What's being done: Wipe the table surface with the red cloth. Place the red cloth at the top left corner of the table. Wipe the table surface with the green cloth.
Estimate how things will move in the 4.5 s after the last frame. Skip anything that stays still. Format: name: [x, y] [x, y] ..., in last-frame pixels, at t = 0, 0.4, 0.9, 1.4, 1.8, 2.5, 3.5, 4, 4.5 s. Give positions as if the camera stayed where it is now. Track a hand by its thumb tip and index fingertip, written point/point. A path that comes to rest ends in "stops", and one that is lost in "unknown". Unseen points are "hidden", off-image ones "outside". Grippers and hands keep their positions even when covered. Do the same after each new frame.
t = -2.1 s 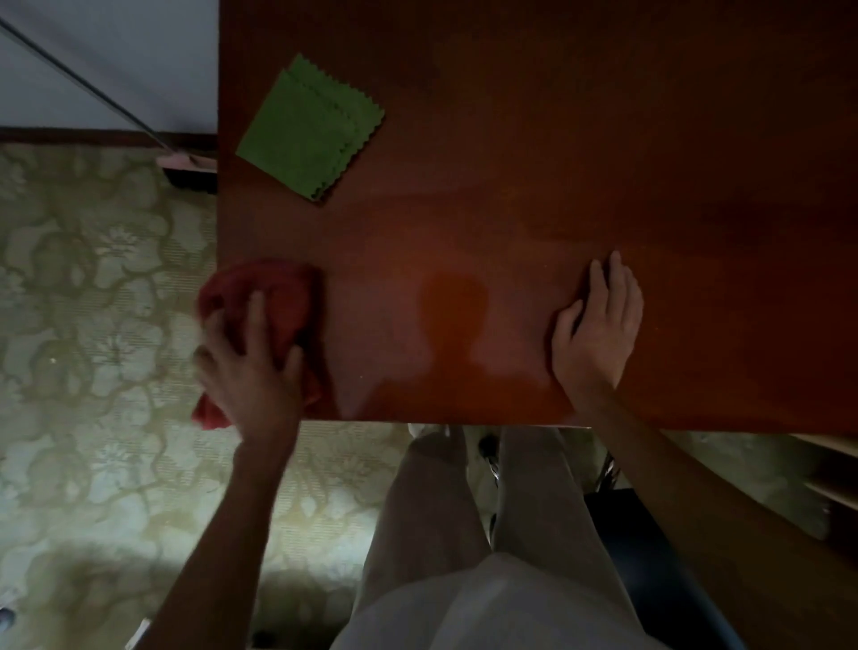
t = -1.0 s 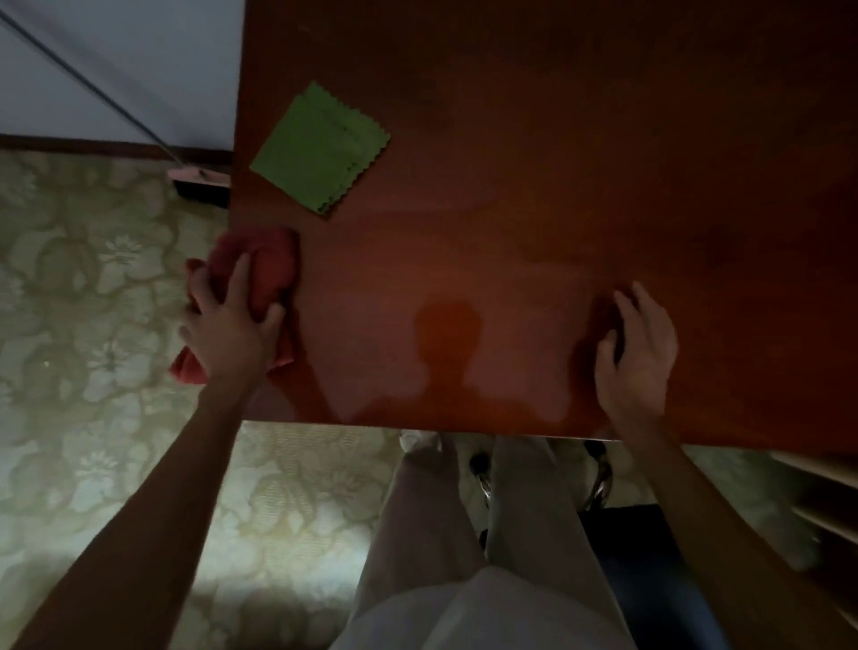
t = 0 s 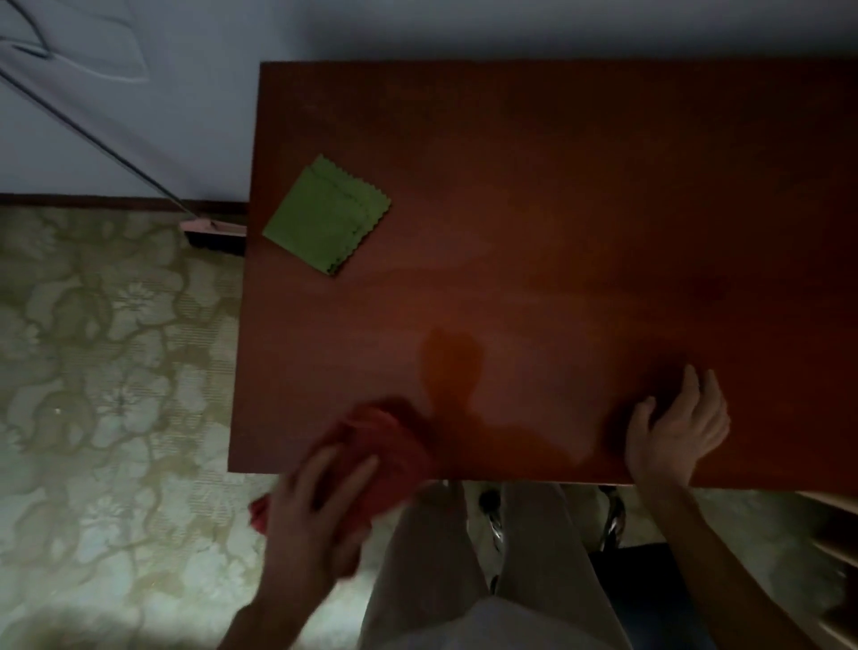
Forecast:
red cloth: [355, 476] [369, 358] [361, 374] [404, 338] [389, 320] [304, 81] [327, 111] stops
green cloth: [327, 214] [327, 214] [327, 214] [327, 214] [377, 223] [201, 273] [245, 292] [261, 380] [405, 411]
left hand: [375, 509]/[379, 457] [378, 425]/[399, 360] [347, 359]/[305, 360] [300, 229]/[290, 208] [358, 201]/[342, 173] [182, 271]/[156, 246] [241, 271]/[253, 267] [276, 408]/[250, 355] [440, 407]/[417, 368]
right hand: [654, 400]/[692, 371] [411, 354]/[426, 328] [369, 360]/[407, 340] [422, 341]/[437, 275] [388, 312]/[423, 268] [305, 59]/[339, 45] [509, 346]/[532, 316] [544, 382]/[548, 343] [549, 396]/[552, 361]

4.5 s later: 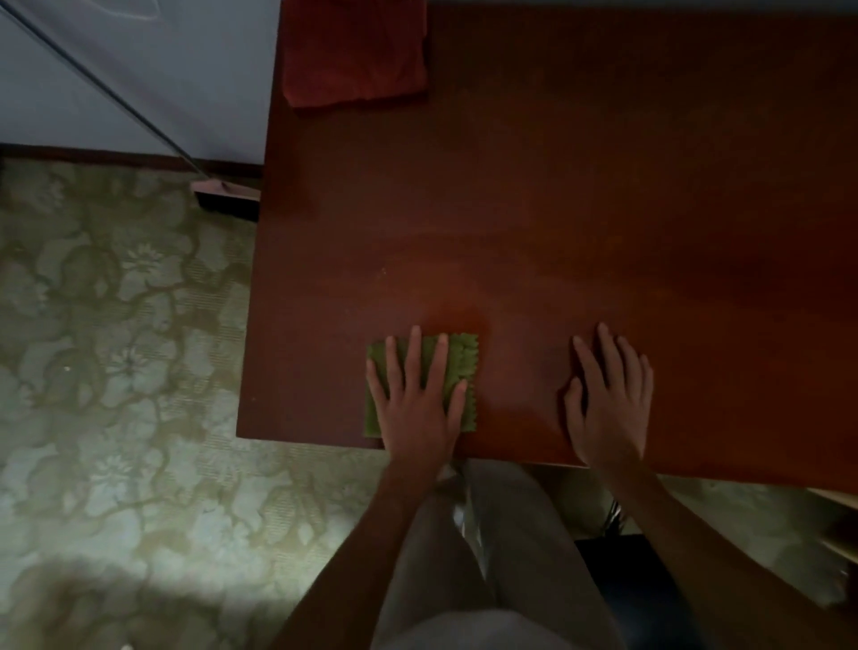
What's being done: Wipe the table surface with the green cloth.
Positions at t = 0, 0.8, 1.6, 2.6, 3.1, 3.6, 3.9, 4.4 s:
green cloth: [422, 385] [349, 398] [411, 395] [523, 330] [418, 325] [581, 403] [687, 417] [485, 251]
left hand: [460, 383]/[437, 341] [390, 389]/[363, 349] [459, 396]/[437, 347] [565, 335]/[549, 288] [438, 312]/[406, 282] [632, 405]/[587, 360] [734, 438]/[726, 383] [525, 238]/[484, 208]
right hand: [577, 377]/[582, 341] [582, 378]/[587, 338] [586, 378]/[585, 337] [684, 389]/[696, 344] [784, 379]/[797, 343] [782, 379]/[793, 342] [814, 383]/[812, 347] [799, 384]/[803, 347]

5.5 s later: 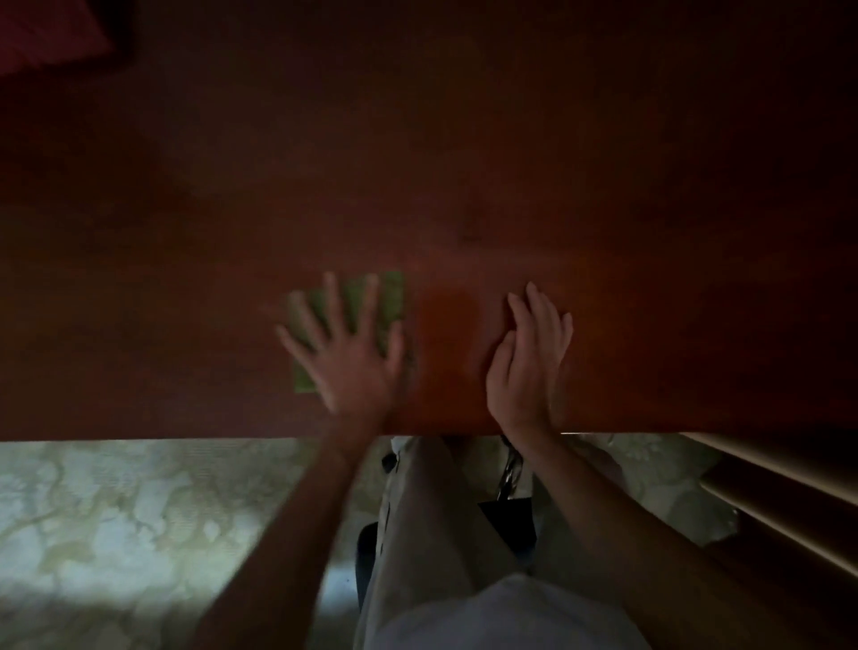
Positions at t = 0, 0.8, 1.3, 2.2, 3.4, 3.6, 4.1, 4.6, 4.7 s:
green cloth: [349, 332] [318, 311] [600, 374] [426, 174] [683, 332] [841, 377] [685, 284] outside [834, 341]
left hand: [396, 324]/[368, 279] [332, 308]/[302, 276] [646, 375]/[608, 326] [461, 167]/[420, 141] [730, 343]/[687, 290] outside [715, 299]/[701, 246] outside [849, 379]/outside
right hand: [517, 329]/[516, 294] [781, 340]/[787, 302] [780, 342]/[785, 303] [781, 345]/[781, 304] outside outside outside outside outside

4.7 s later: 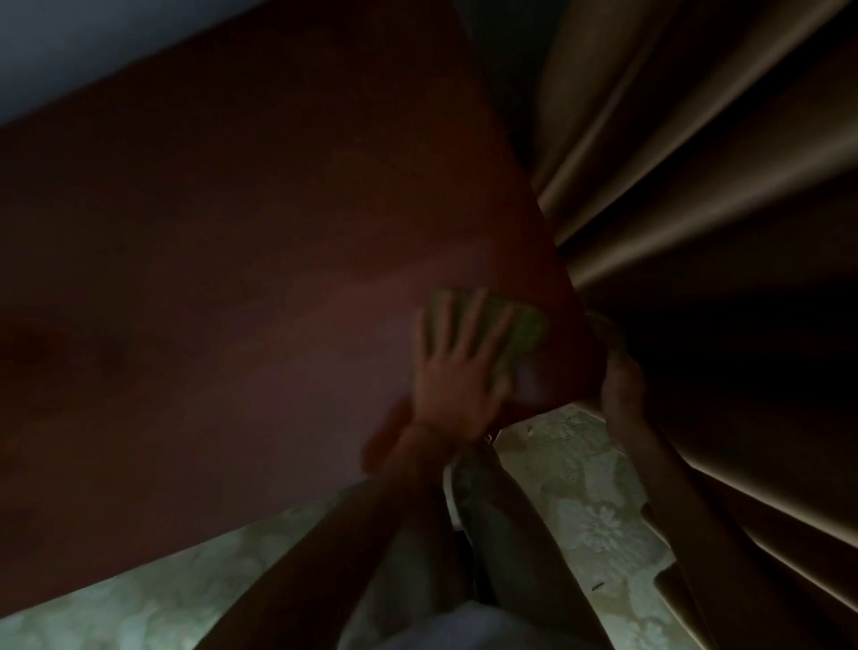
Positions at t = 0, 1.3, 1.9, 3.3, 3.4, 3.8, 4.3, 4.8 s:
green cloth: [483, 338] [143, 365] [338, 149] [375, 131] [277, 116] [420, 269] [51, 202] [311, 100]
left hand: [504, 371]/[503, 315] [185, 355]/[152, 336] [374, 159]/[357, 118] [402, 146]/[398, 106] [315, 126]/[295, 92] [472, 290]/[451, 233] [102, 184]/[73, 166] [335, 133]/[343, 97]
right hand: [613, 349]/[599, 349] [535, 223]/[547, 210] [508, 159]/[525, 169] [509, 152]/[523, 154] [512, 156]/[526, 156] [512, 161]/[527, 158] [340, 156]/[340, 117] [346, 144]/[354, 109]

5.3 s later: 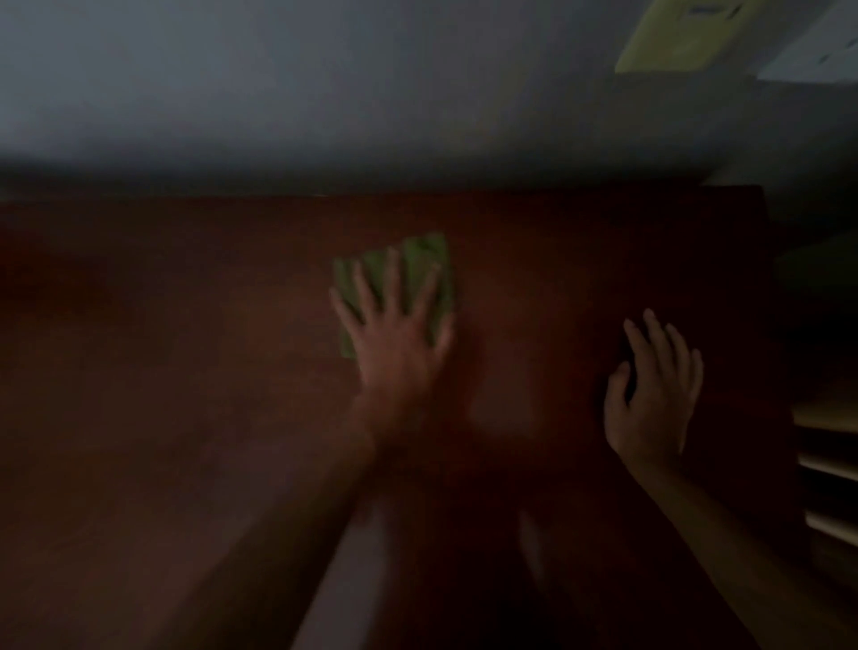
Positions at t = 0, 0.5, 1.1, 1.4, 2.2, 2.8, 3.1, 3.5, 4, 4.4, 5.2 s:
green cloth: [395, 292] [353, 482] [437, 451] [172, 428] [188, 329] [282, 276] [271, 440] outside [251, 491] outside [4, 311]
left hand: [443, 320]/[430, 276] [397, 517]/[390, 456] [477, 494]/[482, 438] [234, 441]/[210, 392] [241, 354]/[229, 305] [325, 307]/[321, 265] [303, 482]/[310, 425] [54, 402]/[39, 366] [281, 538]/[289, 479] outside [59, 330]/[51, 284]
right hand: [627, 363]/[634, 323] [627, 365]/[635, 325] [554, 365]/[581, 323] [396, 358]/[414, 315] [402, 353]/[419, 314] [408, 354]/[422, 315] [410, 353]/[422, 315] [407, 356]/[422, 314] [381, 364]/[410, 321] [175, 375]/[188, 330] [181, 370]/[194, 328]

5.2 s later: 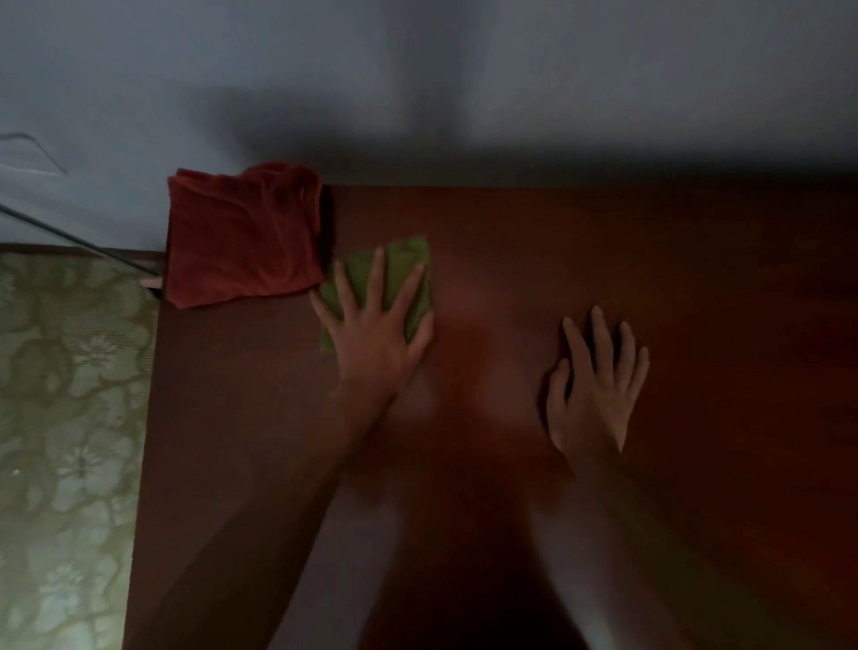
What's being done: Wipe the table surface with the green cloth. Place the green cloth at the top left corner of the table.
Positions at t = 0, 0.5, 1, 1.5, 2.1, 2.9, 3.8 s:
red cloth: [244, 235] [244, 235] [244, 235] [244, 235] [295, 221] [468, 240] [304, 204]
green cloth: [377, 295] [434, 345] [96, 385] [363, 403] [377, 344] [143, 237] [243, 350]
left hand: [428, 316]/[416, 270] [467, 381]/[477, 338] [112, 395]/[112, 381] [388, 427]/[387, 391] [406, 359]/[395, 320] [118, 224]/[130, 229] [292, 377]/[279, 333]
right hand: [567, 362]/[574, 321] [568, 361]/[575, 320] [567, 359]/[574, 319] [261, 222]/[346, 205] [296, 211]/[279, 191] [512, 252]/[500, 220] [295, 224]/[281, 196]

